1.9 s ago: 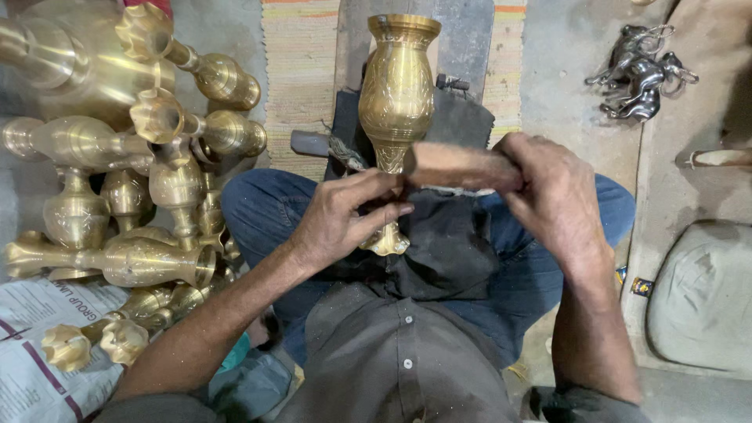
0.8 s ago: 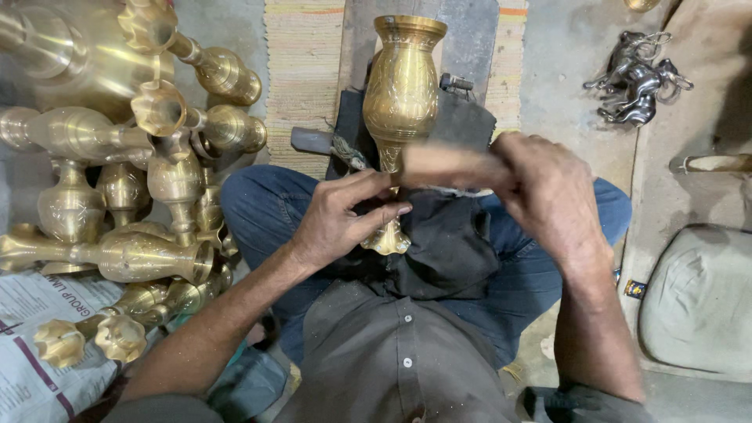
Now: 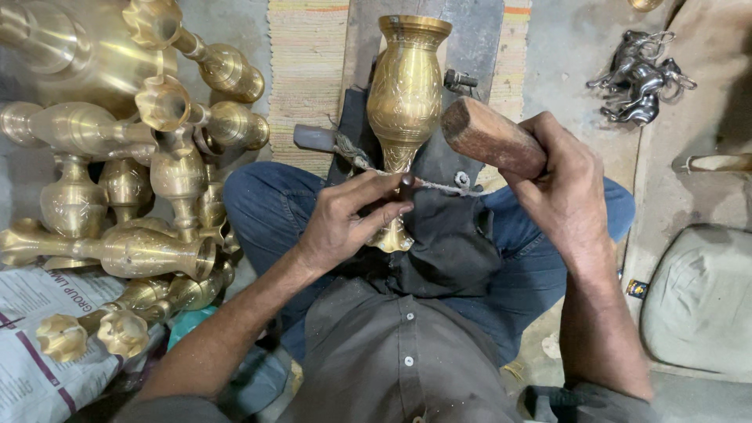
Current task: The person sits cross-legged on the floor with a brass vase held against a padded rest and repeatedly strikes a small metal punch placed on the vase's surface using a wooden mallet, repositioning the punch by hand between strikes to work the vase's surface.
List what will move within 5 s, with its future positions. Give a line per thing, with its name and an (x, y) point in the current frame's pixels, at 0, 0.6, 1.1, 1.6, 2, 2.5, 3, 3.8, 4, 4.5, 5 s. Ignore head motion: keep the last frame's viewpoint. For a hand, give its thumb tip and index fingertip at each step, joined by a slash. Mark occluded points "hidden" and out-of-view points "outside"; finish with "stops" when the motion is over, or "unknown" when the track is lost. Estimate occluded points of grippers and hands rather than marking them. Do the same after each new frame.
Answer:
wooden mallet stick: (515, 148) (495, 167) (500, 155) (511, 141) (499, 156) (499, 152) (502, 141) (493, 145) (496, 146) (492, 134) (498, 116)
left hand: (404, 213)/(405, 177) (408, 206)/(404, 174) stops
right hand: (503, 162)/(521, 140) (499, 174)/(506, 158) (505, 164)/(517, 146) (501, 161)/(528, 147) (508, 161)/(514, 143) (510, 162)/(517, 142) (500, 145)/(519, 130) (504, 156)/(504, 131) (506, 154)/(508, 134) (505, 143)/(508, 121) (494, 141)/(513, 110)

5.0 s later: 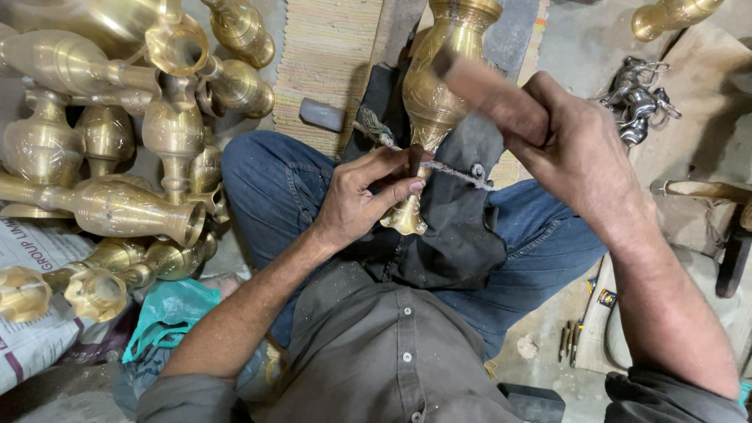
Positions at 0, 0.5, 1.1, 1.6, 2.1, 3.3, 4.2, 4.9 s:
wooden mallet stick: (517, 113) (507, 138) (517, 104) (521, 118) (510, 132) (510, 116) (495, 122) (499, 111)
right hand: (510, 138)/(532, 110) (517, 152)/(516, 118) (512, 135)/(527, 115) (513, 144)/(520, 111) (516, 142)/(511, 109) (513, 127)/(524, 101) (497, 130)/(500, 109) (502, 131)/(509, 100)

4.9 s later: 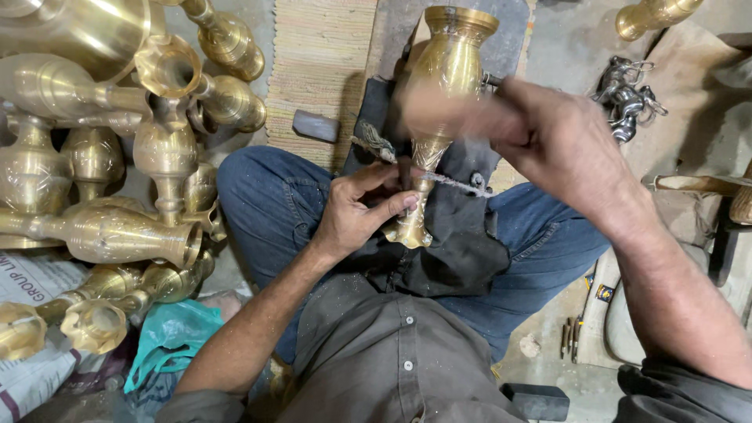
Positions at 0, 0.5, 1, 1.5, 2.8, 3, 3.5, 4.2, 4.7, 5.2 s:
wooden mallet stick: (496, 119) (495, 108) (493, 141) (496, 141) (494, 145) (504, 141) (498, 169) (473, 73) (486, 55) (468, 57)
small metal punch: (405, 174) (403, 173) (405, 183) (407, 180) (416, 183) (419, 191) (413, 191) (340, 162) (361, 167) (376, 173)
engraved brass vase: (436, 116) (436, 116) (436, 116) (436, 116) (436, 116) (436, 116) (436, 116) (432, 115) (426, 115) (419, 108)
left hand: (410, 201)/(413, 172) (409, 199)/(415, 173) (411, 202)/(410, 176) (412, 202)/(413, 174) (418, 207)/(417, 177) (416, 213)/(420, 182) (420, 208)/(415, 183) (359, 176)/(348, 158) (377, 180)/(369, 160) (400, 179)/(391, 153)
right hand: (500, 138)/(505, 108) (498, 137)/(519, 114) (505, 149)/(498, 122) (508, 146)/(500, 125) (497, 160)/(513, 137) (500, 156)/(521, 139) (507, 182)/(512, 154) (435, 129)/(490, 21) (433, 113)/outside (419, 120)/(475, 1)

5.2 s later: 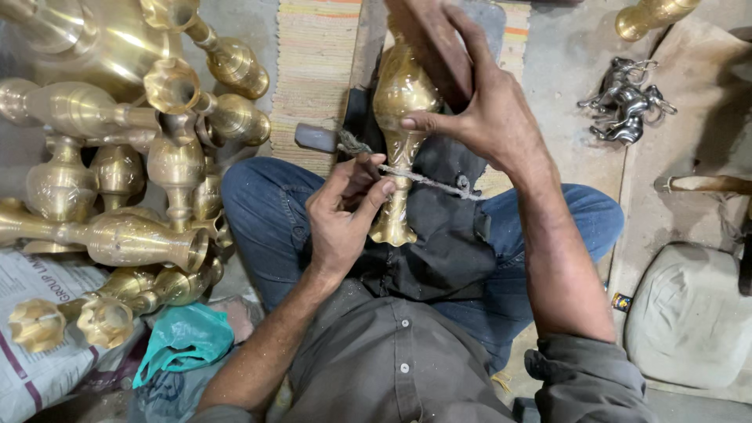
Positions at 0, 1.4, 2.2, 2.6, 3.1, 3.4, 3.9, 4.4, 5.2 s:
wooden mallet stick: (452, 65) (510, 132) (487, 134) (492, 137) (518, 139) (506, 138) (491, 132) (516, 139) (502, 124)
small metal punch: (367, 179) (372, 203) (377, 187) (380, 185) (378, 196) (378, 192) (382, 181) (381, 187) (366, 200)
left hand: (390, 184)/(381, 159) (395, 197)/(379, 186) (398, 199)/(385, 181) (398, 197)/(383, 175) (401, 199)/(388, 183) (400, 196)/(391, 185) (399, 198)/(391, 174) (398, 194)/(390, 177) (393, 194)/(380, 184)
right hand: (408, 127)/(456, 11) (494, 130)/(491, 108) (484, 152)/(496, 119) (487, 153)/(498, 117) (506, 134)/(508, 119) (494, 143)/(506, 122) (487, 157)/(497, 122) (505, 130)/(506, 117) (474, 127)/(476, 107)

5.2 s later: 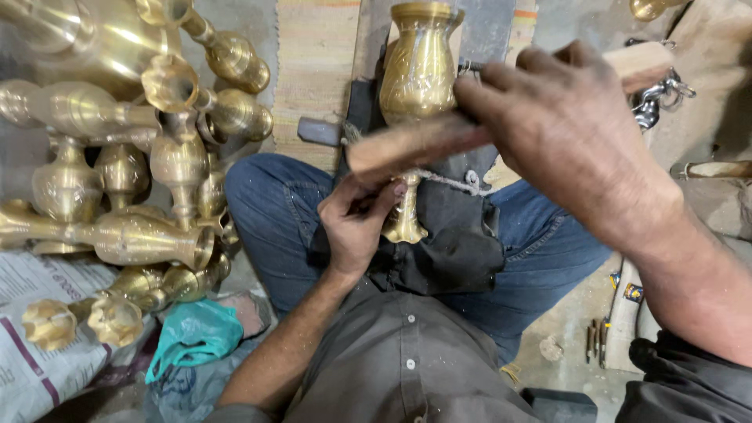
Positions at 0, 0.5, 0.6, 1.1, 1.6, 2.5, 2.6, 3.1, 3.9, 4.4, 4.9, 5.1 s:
wooden mallet stick: (511, 113) (504, 129) (512, 129) (524, 128) (467, 48) (537, 127) (503, 140) (491, 159) (487, 159) (490, 156) (502, 147) (505, 148)
small metal punch: (371, 194) (382, 199) (385, 200) (376, 193) (358, 176) (409, 171) (409, 171) (398, 173) (399, 176) (409, 173) stops
left hand: (399, 187)/(385, 177) (410, 197)/(398, 182) (411, 199)/(401, 181) (406, 193)/(395, 180) (373, 181)/(362, 153) (407, 193)/(404, 160) (407, 194)/(405, 161) (406, 195)/(405, 171) (405, 196)/(403, 170) (404, 195)/(405, 160) stops
right hand: (482, 117)/(484, 96) (502, 138)/(497, 104) (501, 143)/(500, 110) (506, 124)/(505, 108) (406, 106)/outside (486, 145)/(501, 143) (485, 150)/(500, 140) (492, 166)/(504, 146) (494, 173)/(501, 149) (499, 166)/(509, 146) (489, 165)/(508, 153) (488, 166)/(506, 150)

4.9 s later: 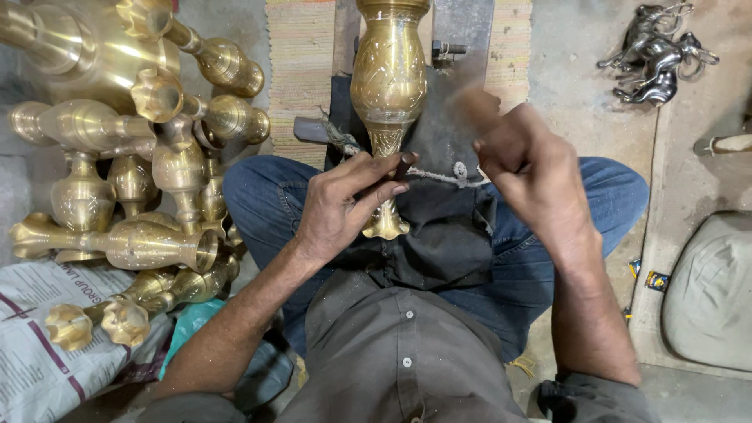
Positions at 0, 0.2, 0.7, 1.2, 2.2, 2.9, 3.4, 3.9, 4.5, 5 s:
wooden mallet stick: (496, 135) (498, 135) (493, 154) (491, 151) (507, 138) (494, 144) (483, 146) (495, 149) (512, 142) (491, 159)
small metal punch: (403, 166) (403, 165) (392, 174) (396, 172) (400, 182) (399, 170) (403, 168) (406, 169) (406, 166) (398, 175)
right hand: (483, 154)/(502, 140) (482, 156)/(500, 138) (500, 163)/(507, 140) (497, 161)/(503, 135) (494, 149)/(512, 125) (496, 154)/(515, 131) (483, 157)/(493, 124) (497, 155)/(508, 134) (495, 156)/(518, 135) (499, 172)/(504, 150)

